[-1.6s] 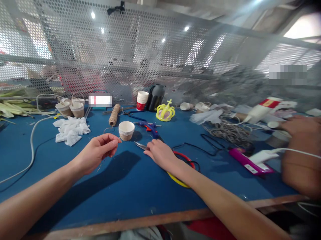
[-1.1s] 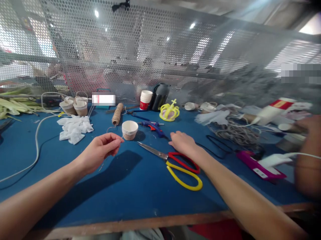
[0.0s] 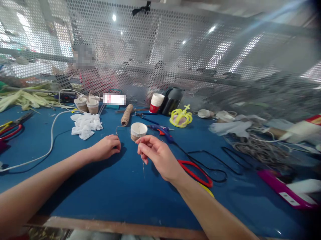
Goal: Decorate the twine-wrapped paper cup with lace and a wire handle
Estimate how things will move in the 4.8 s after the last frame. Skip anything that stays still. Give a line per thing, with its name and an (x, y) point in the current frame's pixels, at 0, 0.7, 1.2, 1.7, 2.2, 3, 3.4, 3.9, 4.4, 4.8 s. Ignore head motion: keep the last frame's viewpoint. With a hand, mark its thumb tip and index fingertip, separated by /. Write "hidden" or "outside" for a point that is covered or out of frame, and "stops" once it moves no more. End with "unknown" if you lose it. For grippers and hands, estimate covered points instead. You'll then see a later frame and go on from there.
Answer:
thin twisted wire: (143, 162) (141, 142) (138, 145) (136, 149) (134, 149) (133, 149) (132, 150) stops
jute twine strand: (117, 131) (116, 135) (130, 149) (130, 148) (129, 147) (129, 147) (128, 149) (129, 149) stops
left hand: (120, 150)/(119, 153) (110, 149)/(110, 152) (127, 150)/(126, 151) (125, 150)/(125, 151) (125, 146)/(124, 148) (124, 146)/(124, 148) (125, 147)/(124, 149) stops
right hand: (140, 143)/(137, 143) (142, 145)/(141, 148) (141, 146)/(140, 147) (140, 149)/(138, 148) (134, 153)/(135, 152) (134, 154)/(136, 155) (133, 153)/(137, 158) (134, 152)/(139, 160) stops

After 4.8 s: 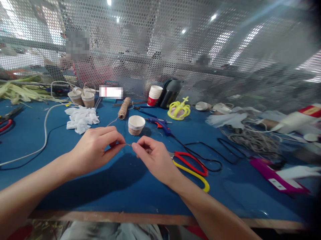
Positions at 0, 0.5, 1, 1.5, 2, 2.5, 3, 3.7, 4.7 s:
right hand: (132, 144)/(137, 153) (132, 145)/(137, 155) (133, 146)/(137, 156) (132, 146)/(137, 157) (133, 147)/(138, 158) (135, 144)/(138, 153) (136, 145)/(139, 154) (136, 144)/(133, 144) (135, 145)/(133, 146)

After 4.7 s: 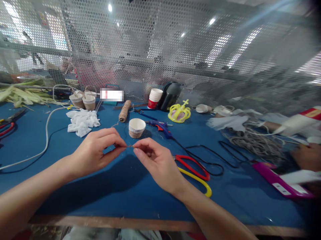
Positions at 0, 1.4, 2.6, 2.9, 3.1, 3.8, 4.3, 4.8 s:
thin twisted wire: (131, 147) (130, 152) (129, 160) (131, 152) (134, 147) (129, 156) (133, 149) (128, 159)
jute twine strand: (127, 147) (116, 126) (119, 130) (121, 131) (121, 131) (121, 131) (119, 132) (118, 128)
left hand: (123, 147)/(126, 148) (125, 147)/(127, 150) (125, 155)/(127, 158) (127, 152)/(124, 155) (128, 154)/(128, 156) (126, 151)/(125, 155) (129, 156)/(130, 157) (125, 150)/(125, 153)
right hand: (136, 149)/(133, 149) (135, 155)/(130, 156) (134, 162)/(128, 165) (135, 155)/(132, 156) (138, 149)/(135, 149) (135, 158)/(131, 160) (139, 150)/(134, 151) (135, 159)/(131, 162)

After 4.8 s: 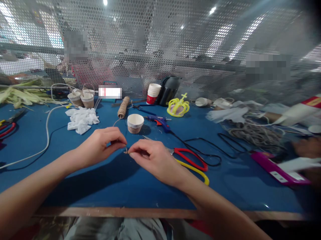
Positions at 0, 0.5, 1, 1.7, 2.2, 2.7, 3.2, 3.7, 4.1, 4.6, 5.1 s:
thin twisted wire: (127, 152) (133, 141) (127, 151) (131, 146) (131, 144) (130, 141) (129, 148) (130, 143) (127, 140) (129, 141) (132, 177)
jute twine strand: (116, 123) (119, 126) (119, 123) (116, 123) (119, 127) (117, 128) (116, 123) (120, 126) (121, 125) (120, 123) (120, 128)
left hand: (124, 143)/(124, 147) (129, 150)/(129, 151) (126, 145)/(124, 149) (127, 145)/(127, 150) (129, 148)/(125, 154) (126, 151)/(127, 156) (126, 145)/(126, 149) (129, 145)/(125, 149) (133, 139)/(128, 141) (131, 136)/(127, 139) (134, 155)/(127, 155)
right hand: (133, 152)/(129, 155) (137, 142)/(134, 144) (133, 151)/(130, 155) (135, 148)/(132, 151) (135, 145)/(134, 148) (135, 143)/(130, 142) (133, 149)/(129, 153) (133, 144)/(131, 145) (133, 141)/(132, 142) (131, 142)/(132, 140) (132, 149)/(127, 149)

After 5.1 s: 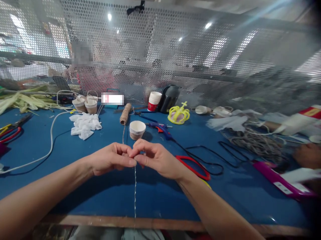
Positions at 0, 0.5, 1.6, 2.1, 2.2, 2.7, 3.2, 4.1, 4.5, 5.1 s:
thin twisted wire: (135, 185) (120, 181) (118, 175) (119, 183) (119, 181) (118, 179) (122, 184) (123, 181) stops
left hand: (138, 162)/(130, 162) (134, 154)/(128, 158) (134, 159)/(128, 159) (134, 158)/(128, 161) (135, 158)/(129, 160) (135, 159)/(131, 161) (137, 159)/(130, 161) (133, 159)/(128, 163) stops
right hand: (135, 155)/(131, 156) (136, 151)/(136, 155) (132, 153)/(134, 157) (132, 153)/(134, 156) (132, 153)/(135, 156) (133, 153)/(137, 158) (132, 154)/(134, 155) (147, 135)/(149, 146) (144, 144)/(149, 147) (140, 141)/(146, 153)

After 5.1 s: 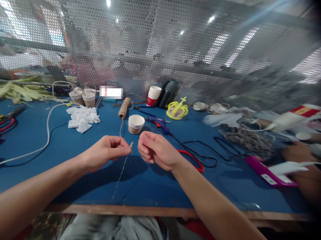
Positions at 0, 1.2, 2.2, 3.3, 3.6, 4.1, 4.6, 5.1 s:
thin twisted wire: (122, 171) (117, 178) (131, 156) (132, 162) (130, 156) (129, 154) (131, 153) (129, 144)
jute twine strand: (121, 129) (121, 130) (123, 123) (121, 124) stops
left hand: (133, 150)/(128, 154) (134, 154)/(126, 157) (131, 134)/(127, 136) (126, 137)/(124, 139) (128, 140)/(124, 140) (129, 139)/(122, 139) (129, 139)/(125, 140) (130, 140)/(125, 142)
right hand: (140, 134)/(146, 146) (128, 148)/(133, 151) (126, 141)/(128, 143) (126, 144)/(128, 145) stops

